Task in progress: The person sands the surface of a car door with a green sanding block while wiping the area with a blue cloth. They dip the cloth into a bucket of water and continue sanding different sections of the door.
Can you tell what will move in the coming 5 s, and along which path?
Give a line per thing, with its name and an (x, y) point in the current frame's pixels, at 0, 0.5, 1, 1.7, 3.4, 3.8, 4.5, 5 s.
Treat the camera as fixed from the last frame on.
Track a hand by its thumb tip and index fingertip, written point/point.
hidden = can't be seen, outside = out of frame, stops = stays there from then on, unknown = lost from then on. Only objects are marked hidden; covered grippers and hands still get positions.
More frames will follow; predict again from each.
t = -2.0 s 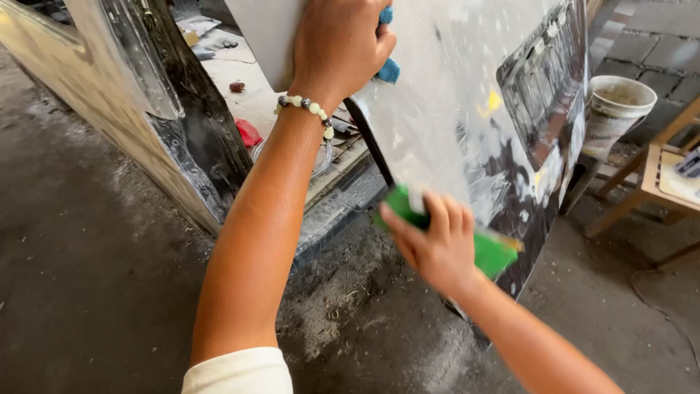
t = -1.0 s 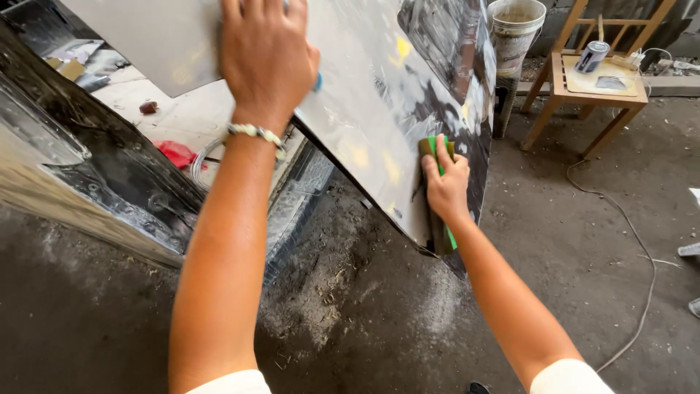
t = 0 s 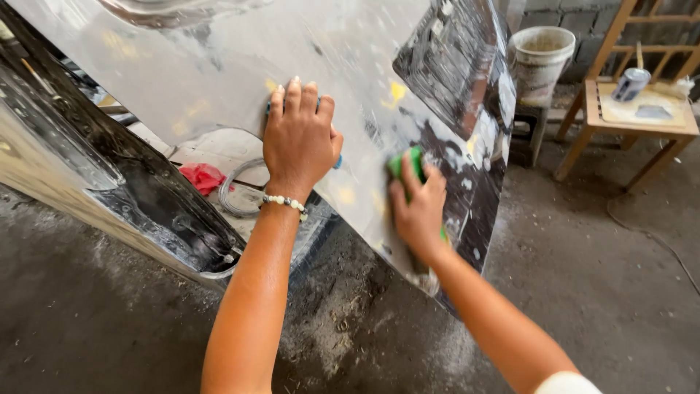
green sanding block: (420, 208) (409, 204) (414, 168) (418, 192) (446, 206) (442, 216) (445, 213) (453, 214)
blue cloth: (328, 140) (334, 137) (340, 136) (332, 126) (351, 27) (362, 85) (379, 64) (320, 96)
gray primed car rear door: (366, 104) (375, 99) (392, 95) (392, 102) (404, 99) (412, 97) (413, 93) (429, 87)
left hand: (327, 124)/(321, 100) (334, 121)/(330, 100) (337, 124)/(333, 104) (337, 125)/(325, 90) (342, 1)/(341, 5) (365, 65)/(356, 31) (361, 40)/(363, 45) (322, 81)/(299, 41)
right hand: (396, 184)/(406, 154) (379, 193)/(387, 161) (383, 154)/(390, 122) (388, 173)/(396, 142) (421, 204)/(427, 172) (417, 205)/(427, 173) (420, 204)/(430, 170) (425, 204)/(435, 170)

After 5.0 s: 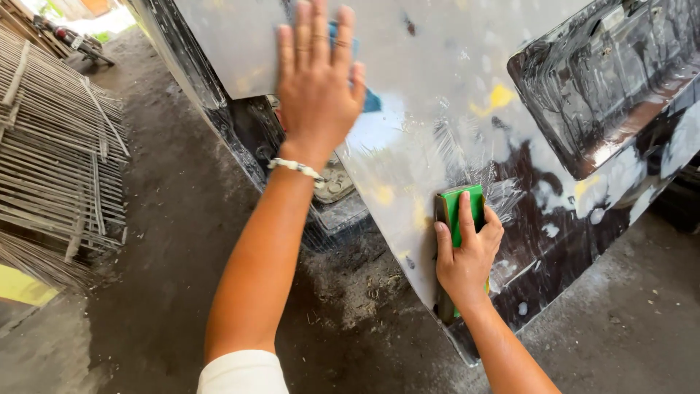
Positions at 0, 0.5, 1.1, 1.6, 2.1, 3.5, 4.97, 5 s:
green sanding block: (460, 252) (469, 211) (377, 17) (363, 40) (357, 57) (358, 23) outside outside
blue cloth: (352, 74) (383, 123) (304, 70) (301, 57) (304, 56) (297, 57) stops
gray primed car rear door: (487, 98) (475, 93) (422, 92) (417, 85) (420, 86) (420, 81) (435, 74) (434, 75)
left hand: (357, 59)/(345, 7) (387, 120)/(382, 83) (304, 65)/(295, 39) (303, 55)/(290, 23) (306, 53)/(282, 13) (294, 56)/(274, 29) stops
right hand: (438, 227)/(463, 196) (446, 185)/(470, 146) outside (321, 1)/outside (315, 23)/outside (311, 2)/outside outside outside

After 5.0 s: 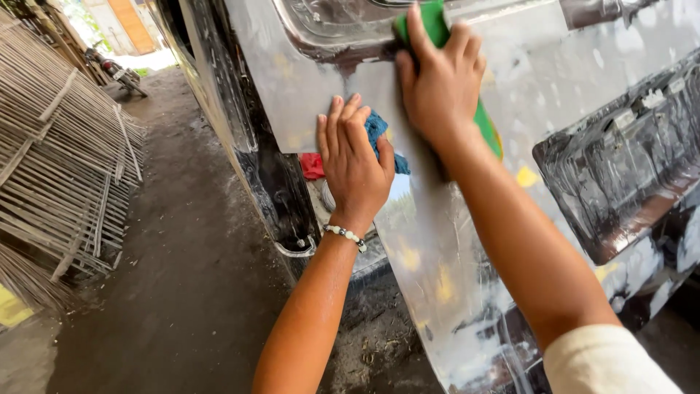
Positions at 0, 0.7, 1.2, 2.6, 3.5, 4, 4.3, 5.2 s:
green sanding block: (448, 90) (436, 77) (434, 112) (457, 108) (454, 108) (457, 95) (457, 123) (454, 85)
left hand: (377, 134)/(364, 107) (370, 135)/(349, 106) (371, 137)/(349, 107) (377, 138)/(367, 110) (375, 139)/(366, 112) (379, 139)/(370, 113) (378, 138)/(370, 112) (374, 137)/(364, 111)
right hand: (400, 64)/(408, 17) (394, 52)/(399, 9) (389, 86)/(392, 42) (409, 95)/(414, 51) (406, 115)/(414, 62) (399, 100)/(413, 52) (398, 116)/(411, 65) (399, 73)/(416, 21)

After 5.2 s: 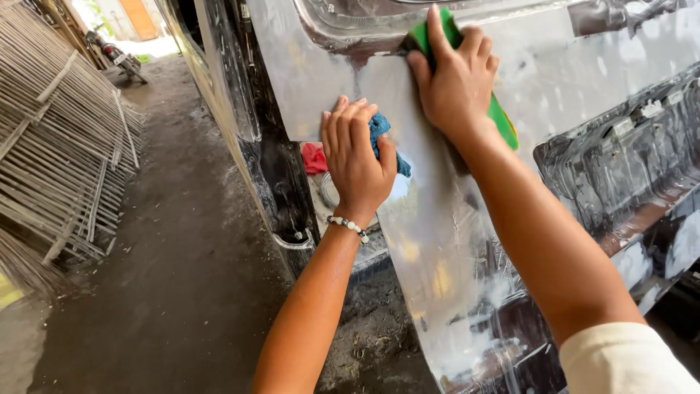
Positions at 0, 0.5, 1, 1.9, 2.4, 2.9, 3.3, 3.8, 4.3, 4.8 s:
green sanding block: (462, 88) (462, 103) (447, 144) (488, 99) (517, 132) (528, 138) (522, 138) (525, 139) (522, 140) (489, 158)
blue cloth: (384, 140) (386, 141) (386, 141) (407, 134) (480, 150) (471, 165) (456, 138) (455, 186) (469, 116) (423, 182)
gray primed car rear door: (523, 164) (523, 169) (523, 172) (539, 169) (551, 166) (569, 161) (563, 159) (561, 165) (549, 166) (535, 173)
left hand: (380, 135)/(372, 107) (380, 133)/(373, 107) (381, 134)/(374, 107) (412, 125)/(389, 80) (480, 98)/(479, 62) (478, 170)/(478, 125) (460, 144)/(436, 75) (444, 181)/(457, 138) (451, 96)/(462, 70) (424, 182)/(432, 156)
right hand: (408, 73)/(428, 23) (412, 82)/(433, 34) (398, 112)/(414, 65) (448, 59)/(476, 14) (494, 82)/(526, 52) (493, 99)/(531, 64) (484, 104)/(525, 66) (490, 103)/(528, 66) (492, 104)/(527, 68) (443, 129)/(457, 86)

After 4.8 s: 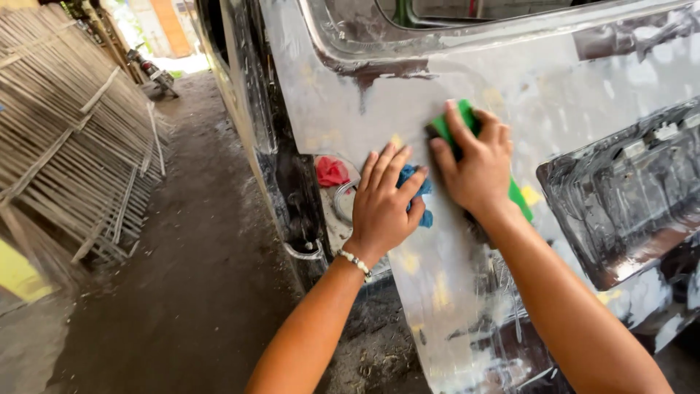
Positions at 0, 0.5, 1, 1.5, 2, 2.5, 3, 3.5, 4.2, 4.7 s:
green sanding block: (481, 171) (425, 131) (420, 91) (411, 97) (402, 137) (403, 133) (413, 95) (406, 133) (404, 107) (403, 136)
blue cloth: (416, 192) (398, 197) (389, 195) (385, 199) (381, 199) (375, 203) (377, 200) (378, 205) (417, 245) (420, 243)
gray primed car rear door: (525, 186) (499, 182) (483, 179) (477, 181) (482, 184) (480, 184) (483, 180) (481, 186) (487, 180) (487, 179)
left hand: (417, 192)/(425, 167) (393, 191)/(390, 174) (385, 190)/(378, 172) (382, 194)/(373, 182) (376, 197)/(364, 182) (370, 197)/(360, 183) (371, 198)/(362, 183) (370, 201)/(360, 186) (416, 240)/(408, 226) (416, 237)/(409, 226)
right hand: (438, 141)/(451, 101) (375, 111)/(378, 69) (372, 81)/(375, 37) (366, 79)/(369, 35) (354, 114)/(353, 76) (356, 115)/(354, 72) (365, 83)/(371, 36) (358, 123)/(356, 78) (359, 93)/(363, 44) (357, 116)/(359, 70)

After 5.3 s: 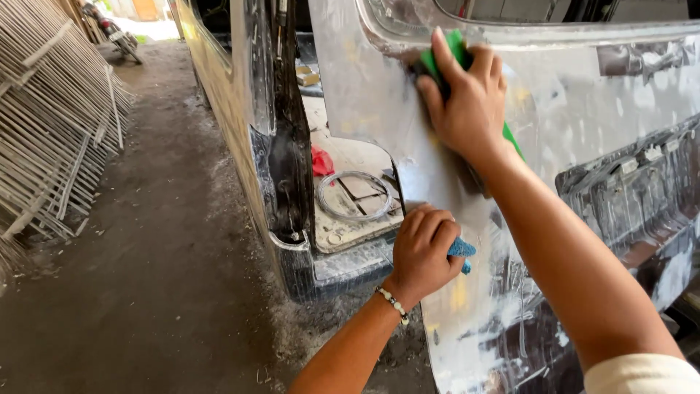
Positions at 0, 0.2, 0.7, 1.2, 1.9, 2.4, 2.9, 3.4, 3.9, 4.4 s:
green sanding block: (468, 107) (453, 160) (450, 163) (469, 123) (453, 162) (458, 157) (471, 146) (481, 99) (480, 113) (460, 156)
blue cloth: (460, 252) (467, 253) (467, 264) (466, 265) (463, 260) (462, 263) (463, 265) (460, 259) stops
right hand: (417, 101)/(428, 54) (404, 140)/(408, 93) (404, 151)/(400, 108) (412, 109)/(419, 65) (401, 142)/(405, 96) (407, 148)/(409, 103) (420, 124)/(425, 77) (436, 84)/(448, 36) (430, 95)/(441, 45) (410, 134)/(415, 87)

